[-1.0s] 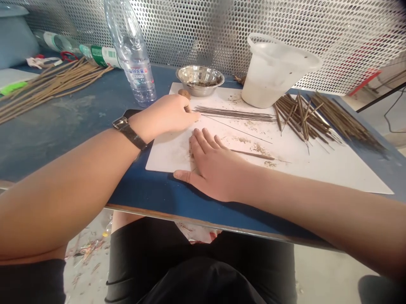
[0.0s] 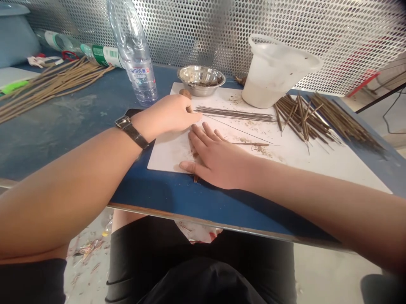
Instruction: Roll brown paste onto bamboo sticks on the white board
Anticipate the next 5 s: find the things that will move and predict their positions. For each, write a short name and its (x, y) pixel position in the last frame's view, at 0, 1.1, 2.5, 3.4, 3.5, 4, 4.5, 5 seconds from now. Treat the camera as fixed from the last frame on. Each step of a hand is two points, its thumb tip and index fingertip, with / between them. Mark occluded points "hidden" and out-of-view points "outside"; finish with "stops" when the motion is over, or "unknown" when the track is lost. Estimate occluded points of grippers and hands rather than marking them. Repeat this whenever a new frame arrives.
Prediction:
bamboo stick coated with brown paste: (231, 143) (230, 151) (228, 145) (224, 143) (224, 143) (222, 145) (230, 147) (233, 149)
right hand: (173, 168)/(187, 134) (168, 178)/(186, 141) (166, 169)/(184, 134) (249, 135)/(246, 146) (254, 134)/(241, 138) (221, 185)/(215, 142) (247, 151)/(240, 138) (284, 157)/(293, 159)

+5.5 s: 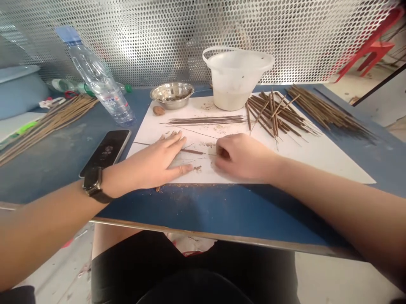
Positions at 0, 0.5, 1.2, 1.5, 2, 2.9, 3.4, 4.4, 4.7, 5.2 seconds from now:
bamboo stick coated with brown paste: (178, 149) (169, 151) (171, 148) (173, 143) (174, 143) (175, 150) (191, 146) (187, 155) stops
left hand: (195, 168)/(187, 138) (184, 184)/(178, 144) (193, 198)/(189, 150) (199, 184)/(192, 141) (206, 184)/(195, 143) (198, 213)/(197, 157) (191, 145)/(182, 112) (197, 185)/(195, 146) (201, 186)/(198, 144) (207, 188)/(201, 146)
right hand: (219, 158)/(224, 161) (215, 144)/(222, 153) (217, 140)/(227, 149) (217, 141)/(226, 149) (216, 140)/(226, 149) (215, 141)/(226, 149) (211, 151)/(216, 154) (170, 169)/(193, 144) (172, 167)/(192, 141) (176, 166)/(193, 144)

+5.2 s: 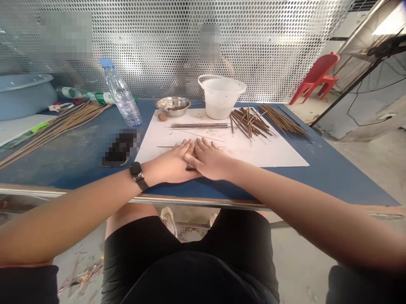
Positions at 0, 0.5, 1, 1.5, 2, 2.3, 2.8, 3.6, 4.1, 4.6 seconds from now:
bamboo stick coated with brown paste: (188, 148) (188, 148) (190, 148) (188, 150) (188, 151) (189, 153) (189, 152) (189, 155) stops
left hand: (203, 174)/(198, 145) (208, 174)/(199, 146) (210, 176)/(206, 147) (186, 157)/(185, 128) (189, 168)/(188, 144) (196, 173)/(190, 146) (187, 143)/(194, 135) (195, 144)/(193, 141) stops
right hand: (181, 156)/(191, 143) (184, 157)/(193, 147) (190, 156)/(193, 147) (175, 154)/(190, 142) (175, 161)/(190, 144) (179, 162)/(190, 147) (185, 158)/(192, 148) (190, 170)/(198, 152) (191, 172)/(200, 153) (190, 174)/(202, 153)

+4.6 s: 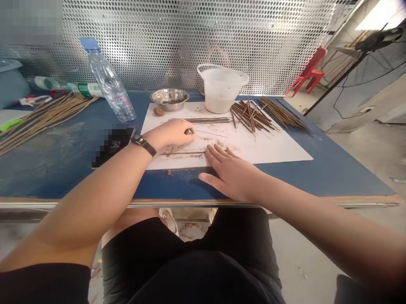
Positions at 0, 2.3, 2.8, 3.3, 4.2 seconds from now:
bamboo stick coated with brown paste: (193, 153) (188, 151) (189, 150) (191, 146) (195, 144)
left hand: (195, 139)/(193, 138) (171, 96)/(170, 109) (161, 90)/(163, 104) stops
right hand: (195, 173)/(204, 149) (162, 143)/(174, 124) (160, 134)/(173, 117) (166, 120)/(173, 109) (183, 125)/(186, 113)

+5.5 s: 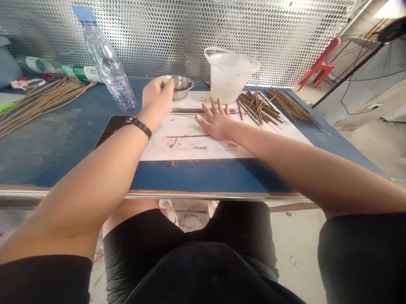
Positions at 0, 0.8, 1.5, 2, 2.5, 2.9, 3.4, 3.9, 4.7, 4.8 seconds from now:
bamboo stick coated with brown paste: (199, 136) (201, 138) (206, 144) (204, 137) (206, 140) (209, 139) (209, 144) (214, 147) (215, 143) (220, 147)
right hand: (193, 118)/(200, 103) (196, 130)/(203, 117) (207, 147)/(212, 127) (204, 132)/(211, 118) (211, 138)/(215, 121) (215, 137)/(218, 118) (203, 149)/(209, 127) (214, 154)/(217, 131) (221, 140)/(219, 123) (229, 152)/(225, 131)

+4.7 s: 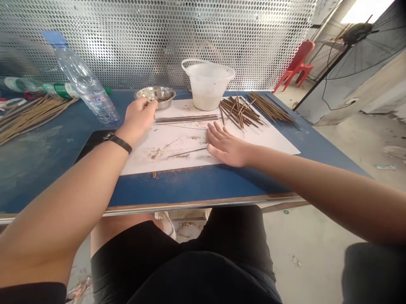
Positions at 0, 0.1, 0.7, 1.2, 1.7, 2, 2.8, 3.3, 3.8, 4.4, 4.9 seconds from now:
bamboo stick coated with brown paste: (200, 149) (205, 154) (200, 141) (204, 140) (181, 143) (180, 144) (183, 147) (186, 148) (194, 159) (185, 148) (189, 148)
right hand: (203, 148)/(203, 130) (211, 158)/(209, 137) (215, 121)/(214, 120) (239, 132)/(235, 135) (204, 131)/(204, 133) (168, 139)/(178, 124) (176, 146)/(185, 126) (184, 144)/(189, 128) (198, 165)/(197, 138) (181, 149)/(186, 129) (186, 152)/(192, 132)

